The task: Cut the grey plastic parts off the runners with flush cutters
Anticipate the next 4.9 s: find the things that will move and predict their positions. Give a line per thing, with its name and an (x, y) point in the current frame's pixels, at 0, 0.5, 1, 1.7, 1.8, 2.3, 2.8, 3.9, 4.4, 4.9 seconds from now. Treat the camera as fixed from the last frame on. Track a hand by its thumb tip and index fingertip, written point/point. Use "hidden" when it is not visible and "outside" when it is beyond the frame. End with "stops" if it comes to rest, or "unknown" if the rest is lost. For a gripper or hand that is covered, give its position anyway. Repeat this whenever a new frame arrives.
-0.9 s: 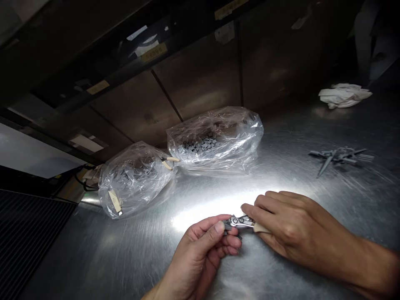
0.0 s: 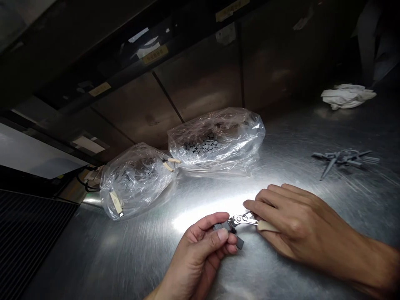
flush cutters with cream handles: (251, 220) (250, 223) (249, 224) (249, 226) (249, 226) (249, 226) (250, 227) (240, 217) (234, 212) (256, 193)
small grey plastic square: (226, 227) (227, 227) (226, 229) (228, 230) (228, 230) (229, 231) (230, 232) (196, 160) hidden hidden
left hand: (231, 229)/(228, 216) (227, 224)/(227, 216) (231, 227)/(228, 217) (234, 230)/(232, 222) (233, 229)/(231, 221) (234, 231)/(232, 223) (233, 232)/(233, 223) (198, 160)/(198, 156) (210, 121)/(206, 121) (223, 215)/(223, 203)
right hand: (262, 215)/(249, 213) (260, 215)/(247, 213) (262, 218)/(246, 216) (261, 218)/(246, 216) (262, 220)/(246, 218) (261, 219)/(249, 220) (263, 217)/(249, 220) (244, 213)/(250, 215) (228, 214)/(248, 212) (262, 195)/(264, 196)

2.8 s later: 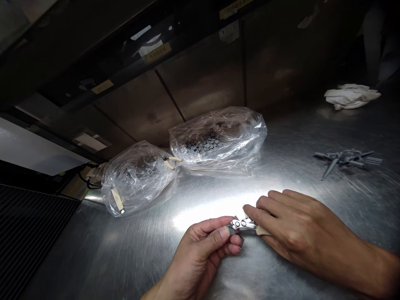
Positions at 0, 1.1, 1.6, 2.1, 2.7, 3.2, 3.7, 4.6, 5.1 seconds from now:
flush cutters with cream handles: (250, 225) (240, 215) (235, 210) (256, 192) (257, 193) (254, 203) (252, 210) (252, 220) (252, 217)
small grey plastic square: (230, 229) (197, 158) hidden hidden hidden hidden hidden hidden hidden
small grey plastic square: hidden hidden hidden (228, 224) (225, 226) (218, 218) (220, 215) (225, 221) (220, 217)
left hand: (234, 229)/(234, 221) (199, 158)/(199, 154) (211, 120)/(207, 120) (224, 213)/(223, 201) (224, 230)/(232, 225) (220, 215)/(222, 211) (220, 216)/(221, 206) (226, 220)/(225, 215) (226, 219)/(223, 210)
right hand: (264, 215)/(249, 218) (244, 211)/(251, 214) (228, 212)/(248, 210) (262, 194)/(265, 195) (253, 198)/(254, 183) (250, 211)/(247, 192) (248, 216)/(246, 198) (247, 227)/(242, 206) (248, 221)/(244, 204)

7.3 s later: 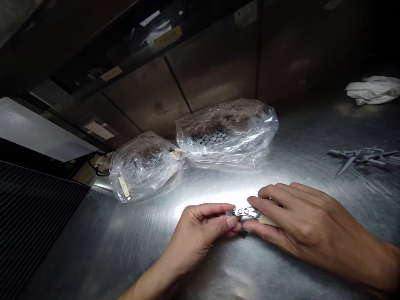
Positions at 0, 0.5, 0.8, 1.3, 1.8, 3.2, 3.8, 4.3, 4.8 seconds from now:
flush cutters with cream handles: (252, 213) (255, 210) (257, 204) (256, 209) (255, 212) (254, 215) (255, 205) (253, 211) (253, 210)
small grey plastic square: (230, 214) (229, 213) (223, 206) (225, 206) (230, 209) stops
left hand: (240, 218)/(239, 210) (238, 216)/(235, 203) (226, 207)/(226, 198) (225, 205)/(227, 197) (234, 210)/(230, 201) stops
right hand: (251, 220)/(249, 205) (253, 218)/(256, 208) (255, 210)/(255, 199) (252, 215)/(251, 202) (250, 219)/(251, 204) (253, 221)/(255, 215) (254, 212)/(253, 205) (248, 217)/(248, 203) (251, 217)/(251, 205)

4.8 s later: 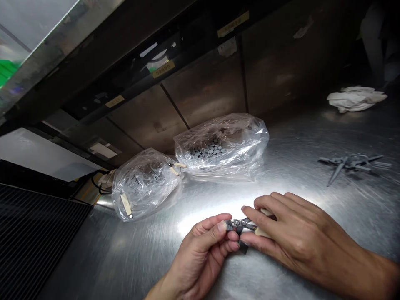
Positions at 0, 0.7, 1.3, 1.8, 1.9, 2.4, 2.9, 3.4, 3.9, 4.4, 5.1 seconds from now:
flush cutters with cream handles: (250, 224) (251, 226) (252, 221) (252, 223) (252, 223) (253, 223) (251, 226) (253, 215) (255, 216) (257, 211) (255, 217)
small grey plastic square: (229, 225) (229, 226) (228, 224) (228, 225) (228, 225) (228, 226) (227, 225) (227, 221) (226, 226) (224, 252) (223, 227)
left hand: (230, 224)/(228, 217) (231, 225)/(229, 218) (229, 222)/(229, 215) (231, 225)/(230, 217) (230, 225)/(230, 218) (230, 223)/(230, 216) (230, 223)/(230, 217) (228, 224)/(226, 214) (227, 227)/(225, 218) (212, 245)/(223, 241) (217, 219)/(226, 226)
right hand: (247, 232)/(248, 219) (247, 235)/(252, 227) (248, 228)/(248, 212) (250, 229)/(248, 214) (250, 230)/(249, 215) (252, 230)/(249, 216) (249, 231)/(246, 216) (250, 222)/(247, 205) (252, 222)/(248, 205) (259, 214)/(249, 201) (254, 222)/(248, 205)

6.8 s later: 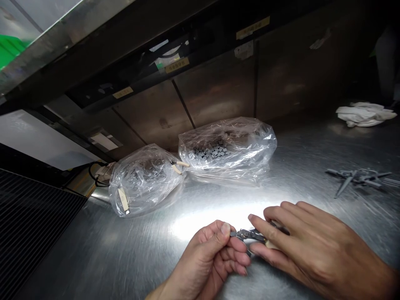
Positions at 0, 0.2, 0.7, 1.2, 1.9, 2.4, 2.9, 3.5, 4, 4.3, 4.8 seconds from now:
flush cutters with cream handles: (257, 237) (257, 237) (258, 236) (257, 233) (257, 236) (259, 231) (257, 237) (258, 238) (259, 240) (259, 232) (261, 220)
left hand: (231, 223)/(237, 235) (231, 224)/(237, 236) (231, 224)/(236, 235) (228, 223)/(233, 231) (231, 222)/(235, 235) (231, 221)/(235, 236) (232, 222)/(234, 238) (231, 221)/(233, 240) (233, 223)/(234, 241) (231, 222)/(234, 242) (230, 223)/(233, 227)
right hand: (259, 241)/(252, 223) (259, 240)/(253, 224) (258, 242)/(255, 229) (256, 239)/(251, 223) (258, 241)/(253, 227) (259, 238)/(256, 227) (257, 241)/(252, 226) (257, 242)/(253, 229) (258, 246)/(254, 232) (258, 240)/(253, 225) (259, 227)/(257, 214)

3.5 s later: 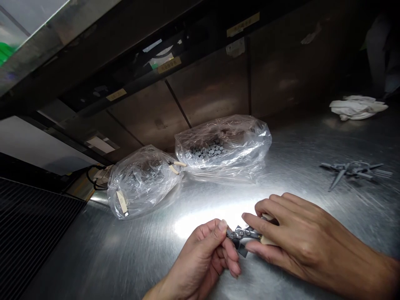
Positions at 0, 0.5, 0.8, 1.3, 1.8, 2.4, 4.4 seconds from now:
flush cutters with cream handles: (253, 234) (254, 236) (254, 228) (256, 216) (256, 216) (254, 217) hidden
left hand: (227, 218)/(229, 237) (228, 220)/(231, 238) (227, 220)/(231, 239) (226, 221)/(229, 225) (232, 230)/(235, 221) (236, 234)/(236, 222) outside
right hand: (252, 238)/(248, 225) (252, 242)/(249, 228) (253, 236)/(248, 222) (254, 224)/(253, 211) (251, 222)/(251, 210) (252, 224)/(251, 212) (253, 230)/(245, 205)

